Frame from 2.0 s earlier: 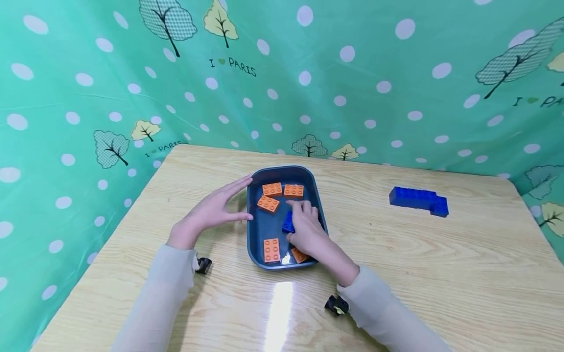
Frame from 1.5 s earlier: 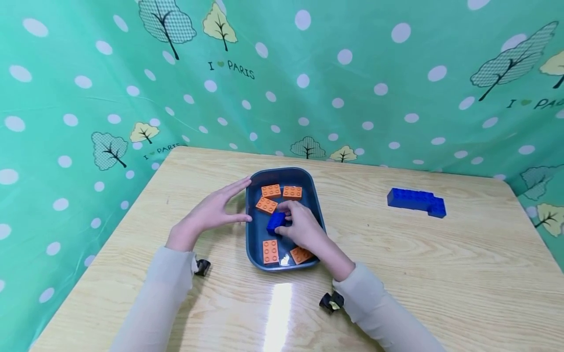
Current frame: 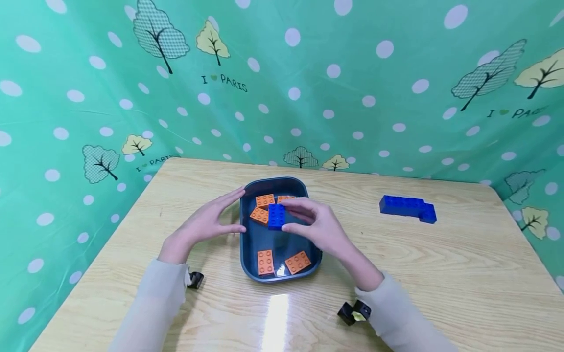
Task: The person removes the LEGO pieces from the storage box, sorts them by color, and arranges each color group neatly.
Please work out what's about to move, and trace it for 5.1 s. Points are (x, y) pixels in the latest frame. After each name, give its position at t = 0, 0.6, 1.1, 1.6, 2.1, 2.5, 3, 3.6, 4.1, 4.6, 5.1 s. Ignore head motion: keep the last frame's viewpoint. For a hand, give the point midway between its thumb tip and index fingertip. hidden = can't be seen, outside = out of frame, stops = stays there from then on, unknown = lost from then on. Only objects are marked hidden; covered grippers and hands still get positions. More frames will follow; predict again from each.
blue LEGO brick: (277, 217) (371, 185) (445, 186) (448, 210) (442, 215) stops
orange LEGO brick: (265, 262) (265, 262) (265, 262) (265, 262) (265, 262) (265, 262) (265, 262) (265, 262) (265, 262) (264, 259) (277, 238)
right hand: (279, 215) (377, 185) (452, 184) (454, 206) (448, 211) (448, 209) (444, 189) (296, 229) (257, 262) (260, 259) (277, 238)

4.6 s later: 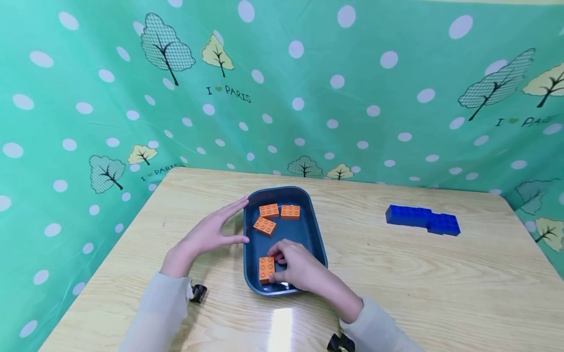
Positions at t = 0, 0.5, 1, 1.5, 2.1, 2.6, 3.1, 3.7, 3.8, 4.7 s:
orange LEGO brick: (267, 270) (280, 249) (359, 222) (391, 237) stops
orange LEGO brick: (302, 274) (302, 274) (302, 274) (302, 274) (302, 274) (302, 274) (302, 274) (279, 269) (274, 271) (270, 257)
right hand: (264, 270) (281, 249) (361, 224) (393, 239) (395, 234) (350, 229) (295, 250) (275, 270) (268, 269) (270, 258)

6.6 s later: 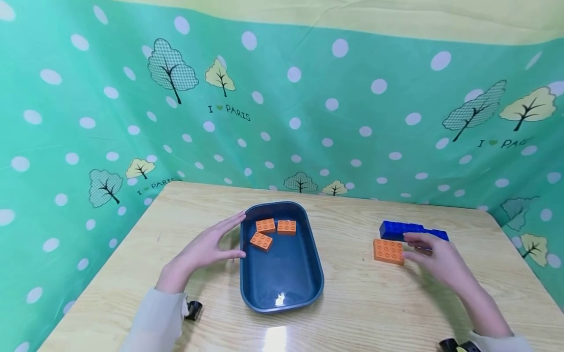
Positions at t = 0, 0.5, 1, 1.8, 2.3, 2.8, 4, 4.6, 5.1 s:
orange LEGO brick: (261, 241) (261, 241) (261, 241) (256, 251) (256, 264) (254, 264) (414, 245) (410, 254) (409, 254)
right hand: (400, 247) (333, 242) (263, 240) (255, 254) (253, 267) (253, 264) (417, 246) (413, 255) (413, 245)

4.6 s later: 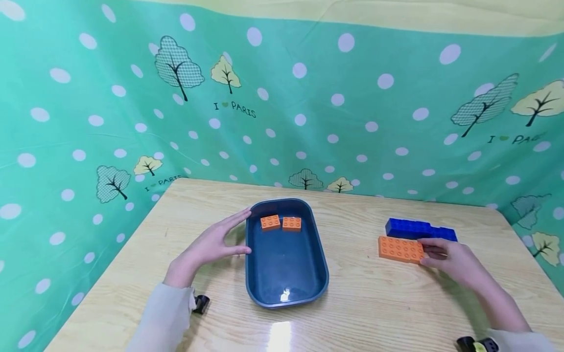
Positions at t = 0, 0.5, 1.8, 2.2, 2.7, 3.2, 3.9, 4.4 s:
orange LEGO brick: (292, 224) (292, 224) (292, 224) (287, 221) (281, 233) (275, 240) (291, 232) (401, 225)
right hand: (419, 253) (419, 243) (292, 210) (275, 215) (272, 234) (272, 239) (293, 233) (404, 224)

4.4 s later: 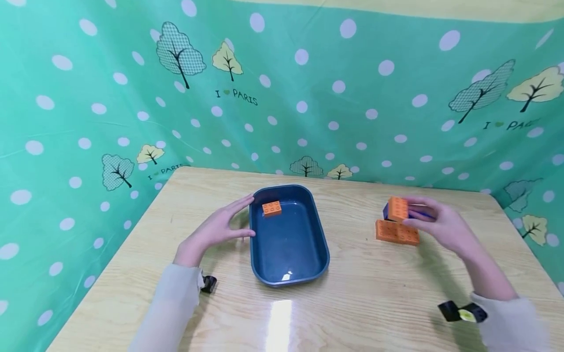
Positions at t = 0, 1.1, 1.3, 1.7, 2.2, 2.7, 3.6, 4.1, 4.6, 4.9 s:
orange LEGO brick: (398, 209) (425, 235) stops
orange LEGO brick: (271, 208) (271, 208) (271, 208) (271, 208) (271, 208) (271, 208) (265, 215) (266, 232) (267, 245) (272, 243)
right hand: (402, 209) (428, 237) (426, 236) (427, 232) (376, 223) (290, 222) (267, 216) (268, 227) (265, 245) (265, 245)

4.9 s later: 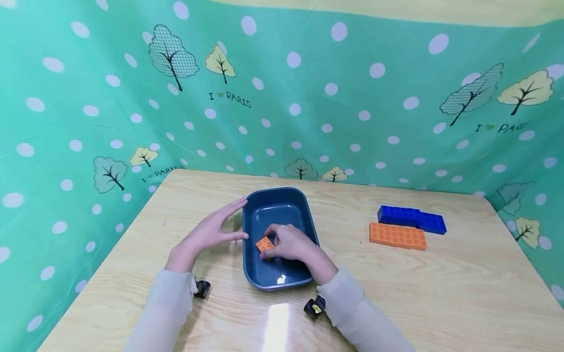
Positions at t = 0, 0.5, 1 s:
orange LEGO brick: (265, 245) (259, 251) (279, 230)
right hand: (258, 247) (258, 252) (279, 232)

